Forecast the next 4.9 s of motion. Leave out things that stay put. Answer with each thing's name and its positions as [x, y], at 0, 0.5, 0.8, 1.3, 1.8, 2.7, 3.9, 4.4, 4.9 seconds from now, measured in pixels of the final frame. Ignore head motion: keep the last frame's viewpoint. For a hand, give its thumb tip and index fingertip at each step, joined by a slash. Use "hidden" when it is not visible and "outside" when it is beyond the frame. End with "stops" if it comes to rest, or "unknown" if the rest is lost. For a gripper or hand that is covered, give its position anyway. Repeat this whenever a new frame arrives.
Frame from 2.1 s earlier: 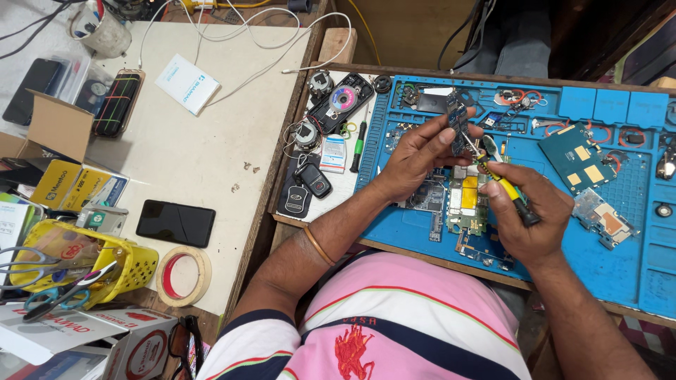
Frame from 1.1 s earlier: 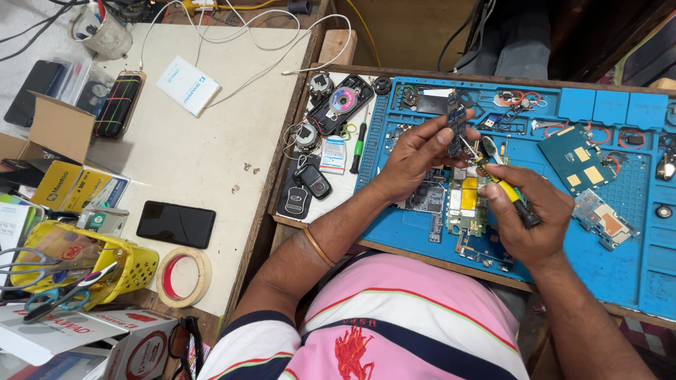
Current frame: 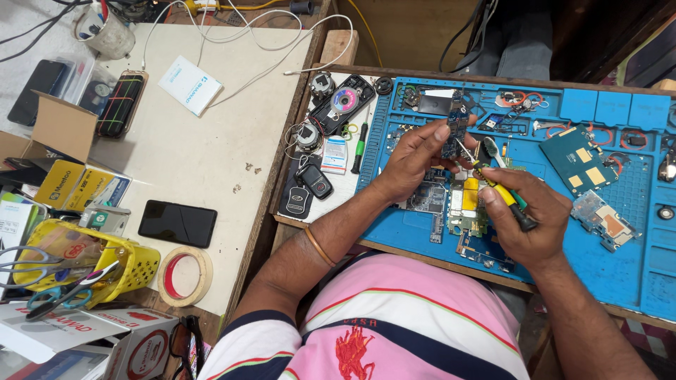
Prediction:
yellow and black screwdriver: [500, 191] [501, 190] [495, 195] [498, 192] [519, 183] [482, 334] [500, 342] [490, 332] [480, 323]
right hand: [487, 191]/[490, 173] [489, 190]/[492, 172] [481, 194]/[483, 177] [485, 193]/[488, 174] [507, 184]/[500, 173] [473, 344]/[490, 342] [505, 350]/[510, 339] [509, 347]/[510, 334] [511, 345]/[507, 331]

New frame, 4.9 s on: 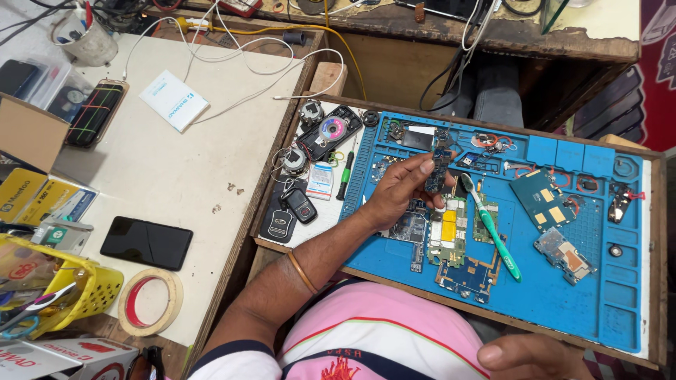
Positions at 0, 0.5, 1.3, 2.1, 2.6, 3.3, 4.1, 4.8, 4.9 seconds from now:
yellow and black screwdriver: [458, 355] [449, 345] [479, 227] [473, 234] [484, 224] stops
left hand: [427, 164]/[450, 165] [424, 162]/[448, 156] [416, 157]/[450, 157] [416, 161]/[442, 174] [419, 164]/[442, 174] [431, 176]/[449, 158] [427, 166]/[443, 148] [430, 169]/[448, 151] [430, 170]/[448, 152]
right hand: [487, 377]/[483, 363] [462, 358]/[453, 343] [473, 225]/[471, 207] [458, 227]/[460, 212] [470, 217]/[473, 202] [478, 213]/[473, 199] [470, 215]/[468, 203] stops

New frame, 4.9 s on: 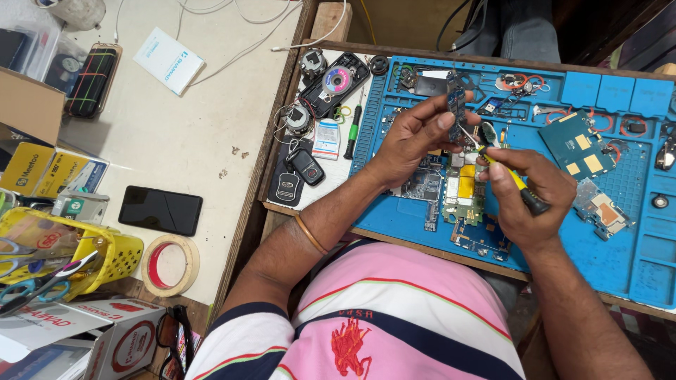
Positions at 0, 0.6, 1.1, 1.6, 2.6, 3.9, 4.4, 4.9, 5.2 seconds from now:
yellow and black screwdriver: [509, 173] [505, 194] [446, 336] [489, 344] [433, 349] [489, 179] [492, 178] [482, 187] [494, 188]
left hand: [448, 118]/[469, 97] [445, 113]/[461, 92] [446, 119]/[462, 97] [449, 121]/[466, 100] [448, 123]/[466, 103] [422, 97]/[467, 102] [438, 108]/[473, 109] [438, 110]/[468, 106] [432, 108]/[456, 93]
right hand: [497, 166]/[492, 154] [500, 188]/[484, 188] [479, 365]/[460, 338] [507, 335]/[516, 346] [496, 372]/[485, 354] [476, 178]/[478, 151] [478, 175]/[480, 151] [471, 184]/[467, 163] [487, 180]/[479, 166]

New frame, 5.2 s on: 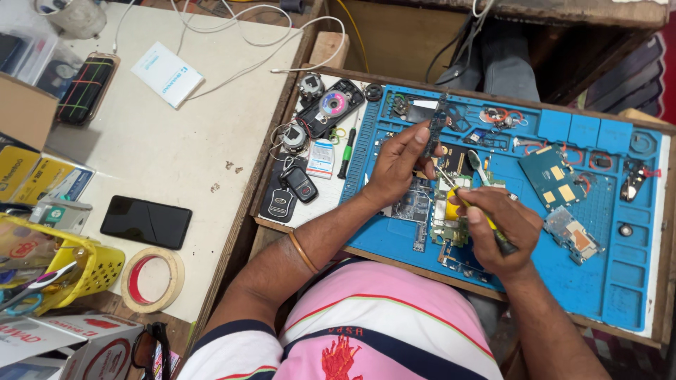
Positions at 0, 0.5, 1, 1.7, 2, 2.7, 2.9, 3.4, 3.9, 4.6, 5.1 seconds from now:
narrow blue circuit board: [436, 128] [455, 136] [453, 140] [451, 134] [455, 137] [443, 135] [431, 122] [444, 135] [451, 141] [465, 153] [462, 148]
yellow and black screwdriver: [478, 213] [510, 206] [499, 205] [514, 206] [520, 197] [514, 200] [510, 199] [511, 205] [513, 203] [506, 209] [519, 199]
left hand: [421, 135]/[443, 123] [443, 151]/[458, 133] [442, 154]/[454, 135] [439, 142]/[456, 129] [443, 150]/[459, 133] [429, 141]/[453, 127] [414, 124]/[448, 119] [422, 133]/[460, 131] [427, 138]/[466, 141] [439, 151]/[463, 173] [441, 149]/[461, 164]
right hand: [472, 206]/[464, 192] [508, 205]/[494, 194] [492, 204]/[481, 197] [504, 202]/[496, 195] [510, 195]/[503, 188] [507, 198]/[515, 175] [502, 198]/[515, 179] [504, 202]/[500, 188] [502, 199]/[500, 186] [497, 202]/[489, 187] [514, 188]/[501, 182]

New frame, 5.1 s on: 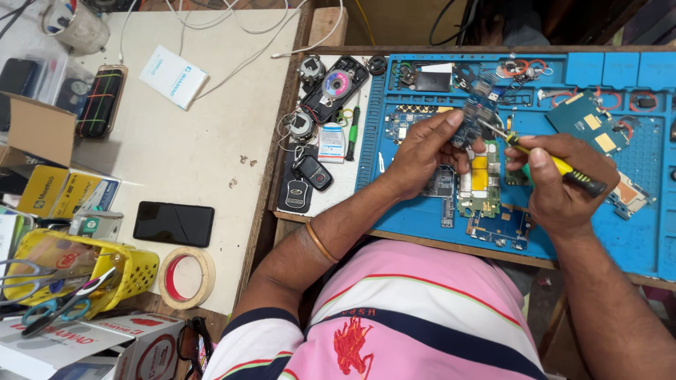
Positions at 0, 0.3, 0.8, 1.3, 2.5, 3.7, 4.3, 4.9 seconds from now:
narrow blue circuit board: [477, 112] [473, 118] [484, 122] [486, 125] [487, 136] [459, 127] [474, 118] [476, 117]
yellow and black screwdriver: [544, 159] [556, 157] [528, 163] [529, 152] [523, 158] [453, 187] stops
green and white toothbrush: [524, 167] [524, 167] hidden hidden hidden [535, 171] [538, 153] [538, 152]
left hand: [454, 115]/[478, 130] [456, 125]/[479, 119] [462, 127]/[471, 139] [463, 129]/[469, 142] [472, 149]/[465, 166] [447, 121]/[453, 113] [463, 132]/[461, 108] [466, 129]/[465, 109]
right hand: [538, 148]/[523, 143] [547, 152]/[536, 139] [510, 155]/[506, 144] [513, 143]/[509, 138] [502, 145]/[496, 146] [519, 185]/[502, 152] [548, 226]/[547, 211] [548, 228]/[546, 212]

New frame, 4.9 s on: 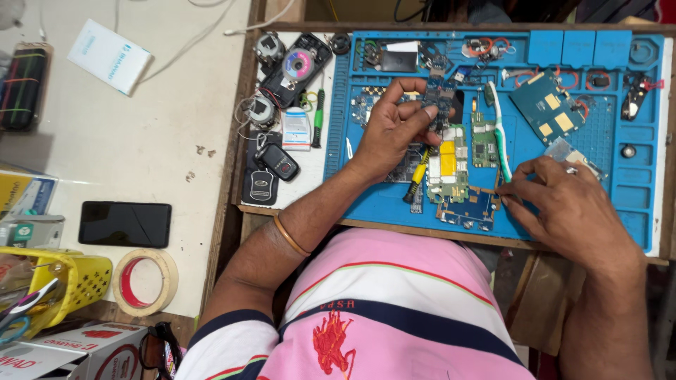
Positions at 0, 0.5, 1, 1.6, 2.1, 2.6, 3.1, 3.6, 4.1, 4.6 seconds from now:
narrow blue circuit board: [439, 98] [443, 91] [445, 95] [449, 94] [450, 94] [449, 97] [451, 97] [458, 120] stops
green and white toothbrush: [500, 133] [496, 133] [495, 137] [496, 135] [500, 135] [496, 120] stops
left hand: [431, 111]/[429, 90] [434, 109]/[433, 87] [436, 111]/[437, 88] [436, 112]/[439, 86] [437, 114]/[440, 86] [440, 114]/[443, 87] [442, 123]/[456, 116] [457, 151]/[462, 139] [455, 155]/[459, 141] [452, 152]/[456, 141]
right hand: [508, 205]/[507, 190] [505, 197]/[511, 185] [501, 204]/[502, 186] [506, 199]/[514, 185] [510, 202]/[517, 187] [517, 190]/[519, 183] [478, 142]/[476, 126] [468, 152]/[469, 126] [468, 149]/[465, 131] [470, 150]/[461, 131]

